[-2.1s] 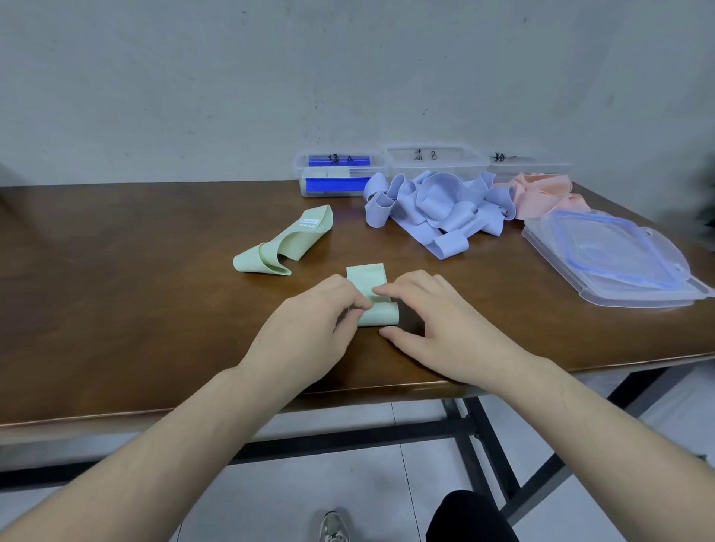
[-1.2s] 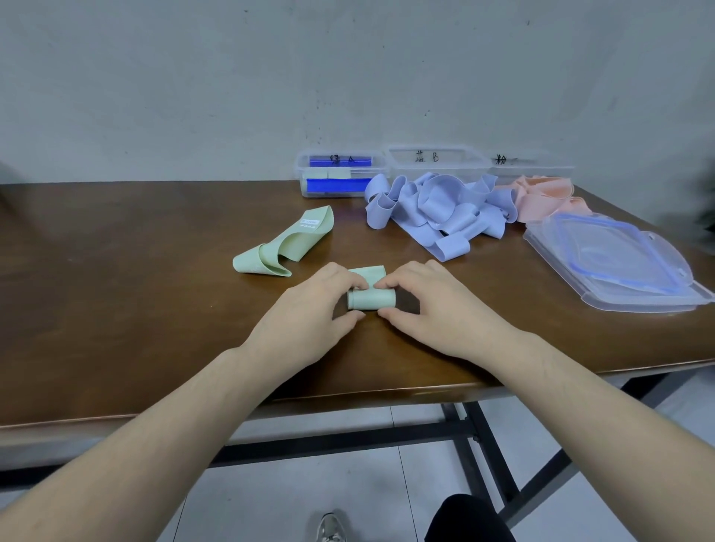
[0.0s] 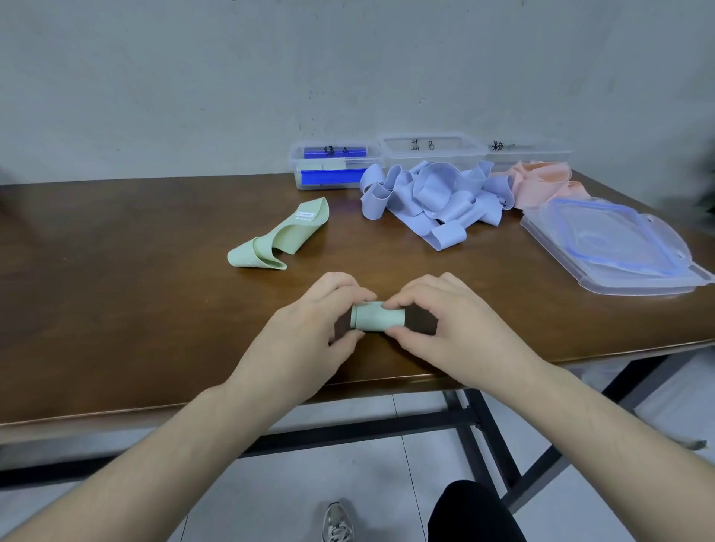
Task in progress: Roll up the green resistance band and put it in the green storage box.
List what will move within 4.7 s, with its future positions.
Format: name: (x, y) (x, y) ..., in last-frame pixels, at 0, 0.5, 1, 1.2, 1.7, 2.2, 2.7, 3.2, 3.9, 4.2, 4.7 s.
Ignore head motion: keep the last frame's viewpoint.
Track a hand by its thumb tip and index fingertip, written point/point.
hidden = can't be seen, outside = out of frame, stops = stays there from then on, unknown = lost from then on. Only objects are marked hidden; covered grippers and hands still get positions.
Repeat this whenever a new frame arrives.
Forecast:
light green resistance band: (378, 317) (378, 304) (386, 297) (392, 291) (397, 268) (380, 192) (353, 135) (352, 133) (346, 134) (356, 155) (356, 167)
left hand: (363, 331)/(379, 298) (371, 312)/(380, 286) (366, 290)/(385, 269) (367, 287)/(390, 261) (414, 280)/(418, 252) (386, 194)/(380, 171) (352, 136)/(346, 122) (353, 136)/(353, 112) (342, 129)/(341, 109) (335, 148)/(339, 145) (330, 161)/(326, 164)
right hand: (390, 328)/(383, 307) (389, 313)/(378, 293) (397, 309)/(384, 283) (395, 310)/(392, 284) (390, 303)/(409, 245) (369, 216)/(370, 187) (337, 151)/(343, 122) (354, 140)/(347, 128) (350, 142)/(346, 135) (359, 156)/(355, 149) (357, 164)/(356, 161)

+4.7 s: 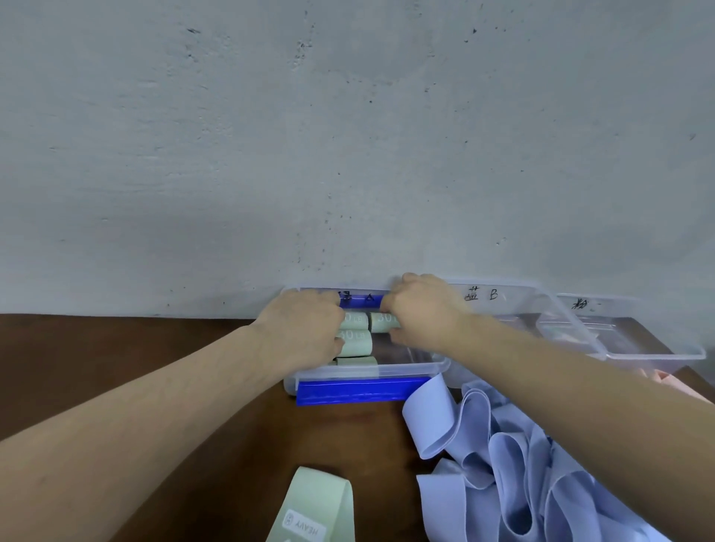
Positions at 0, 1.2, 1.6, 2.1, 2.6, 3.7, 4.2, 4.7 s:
light green resistance band: (314, 510) (314, 510) (314, 510) outside outside outside outside outside
left hand: (348, 330)/(338, 320) (348, 323)/(354, 317) (321, 459)/(324, 439) outside outside outside outside outside
right hand: (389, 326)/(384, 311) (388, 314)/(388, 300) (393, 411)/(380, 410) outside outside outside outside outside

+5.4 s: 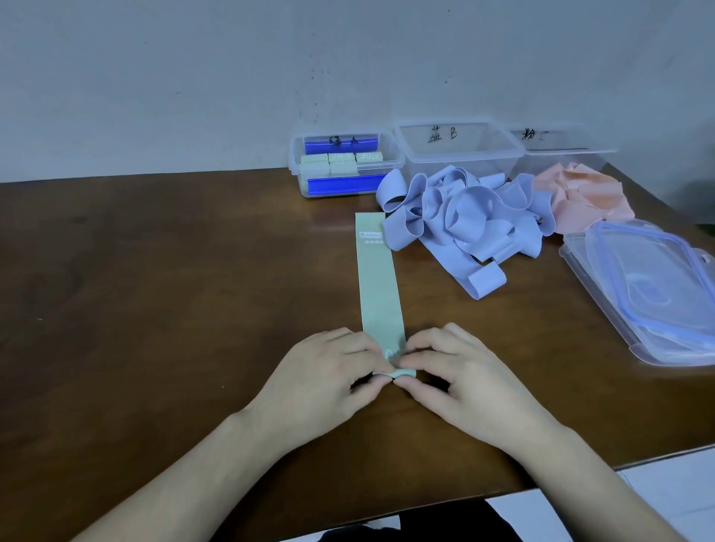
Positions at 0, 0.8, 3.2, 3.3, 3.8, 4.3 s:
light green resistance band: (380, 300) (384, 307) (375, 283) (376, 282) (373, 292) (372, 290)
left hand: (390, 377)/(391, 374) (395, 378)/(397, 372) (382, 349)/(382, 332) (383, 350)/(385, 332) (372, 349)/(374, 342) (370, 355)/(373, 340)
right hand: (401, 379)/(392, 361) (409, 381)/(403, 373) (405, 348)/(393, 332) (402, 341)/(390, 329) (395, 344)/(379, 331) (394, 344)/(381, 328)

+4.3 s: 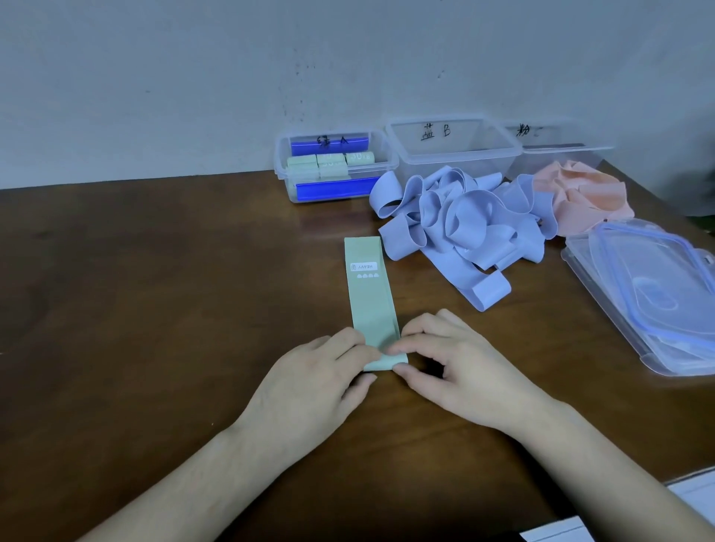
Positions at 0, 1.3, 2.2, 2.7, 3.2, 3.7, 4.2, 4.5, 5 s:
light green resistance band: (372, 307) (370, 291) (367, 272) (367, 274) (371, 282) (369, 275) (368, 263) (368, 257) (367, 248)
left hand: (372, 381)/(375, 363) (362, 328)/(369, 315) (363, 296)/(362, 280) (360, 296)/(363, 279) (363, 292)/(362, 276) (354, 285)/(359, 270) (358, 278)/(359, 245) (354, 259)/(362, 232) (367, 237)/(374, 208)
right hand: (399, 368)/(383, 349) (386, 334)/(376, 313) (379, 297)/(374, 283) (378, 297)/(370, 277) (383, 298)/(374, 274) (383, 286)/(376, 272) (389, 273)/(377, 255) (382, 261)/(376, 245) (361, 276)/(376, 243)

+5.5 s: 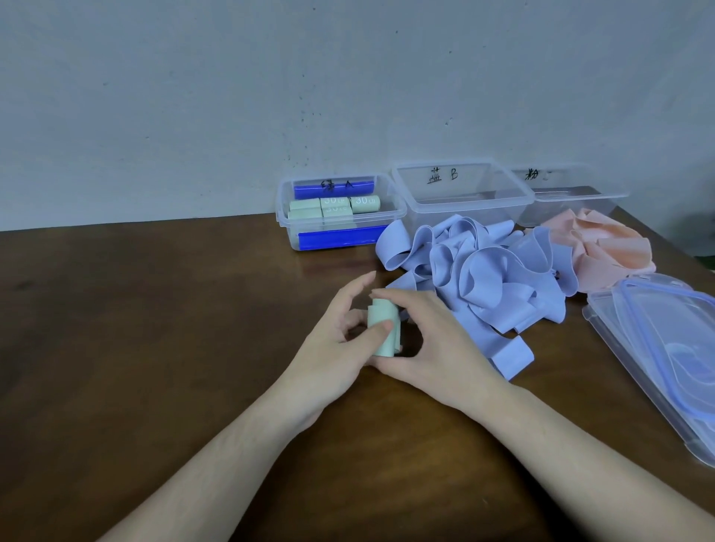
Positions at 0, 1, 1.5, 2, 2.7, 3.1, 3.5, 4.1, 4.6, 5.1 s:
light green resistance band: (384, 326) (384, 272) (372, 219) (357, 182) (367, 194) (369, 211) (368, 215) (365, 213) (366, 210) (371, 212)
left hand: (393, 319)/(380, 266) (383, 273)/(384, 261) (378, 231)/(378, 190) (359, 195)/(364, 155) (345, 178)/(354, 174) (338, 213)/(360, 200) (336, 215)/(360, 194) (335, 215)/(360, 171) (339, 215)/(361, 183) (356, 200)/(369, 192)
right hand: (367, 358)/(369, 292) (374, 302)/(381, 243) (384, 232)/(373, 208) (366, 194)/(356, 174) (377, 202)/(369, 186) (375, 212)/(369, 202) (371, 217)/(363, 203) (369, 211)/(365, 198) (369, 212)/(365, 197) (382, 191)/(383, 196)

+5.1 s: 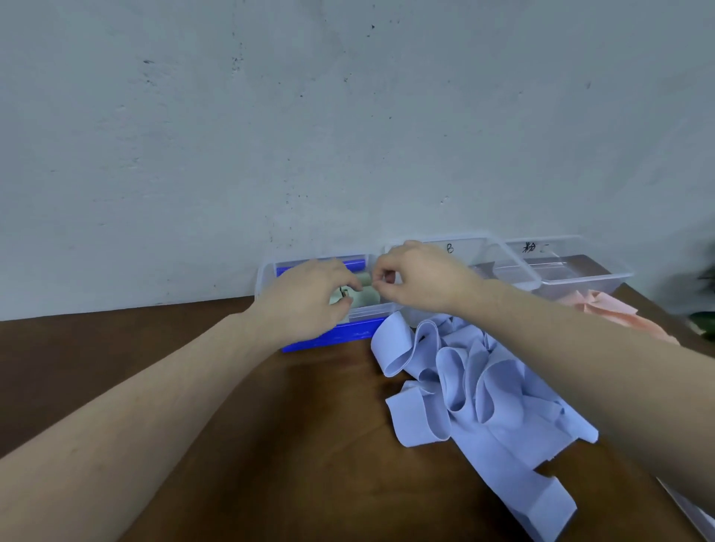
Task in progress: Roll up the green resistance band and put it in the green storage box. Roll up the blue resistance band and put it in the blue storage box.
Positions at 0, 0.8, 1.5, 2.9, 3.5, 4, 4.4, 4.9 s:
blue resistance band: (494, 460) (475, 440) (431, 457) (339, 537) (364, 519) outside outside outside
left hand: (349, 293)/(363, 282) (413, 435)/(427, 398) (361, 472)/(388, 453) (321, 464)/(321, 407) (338, 411)/(318, 381) (324, 457)/(324, 423) outside outside
right hand: (378, 281)/(379, 284) (461, 391)/(433, 368) (453, 492)/(443, 424) outside (384, 540)/(380, 504) outside/(374, 528) outside outside

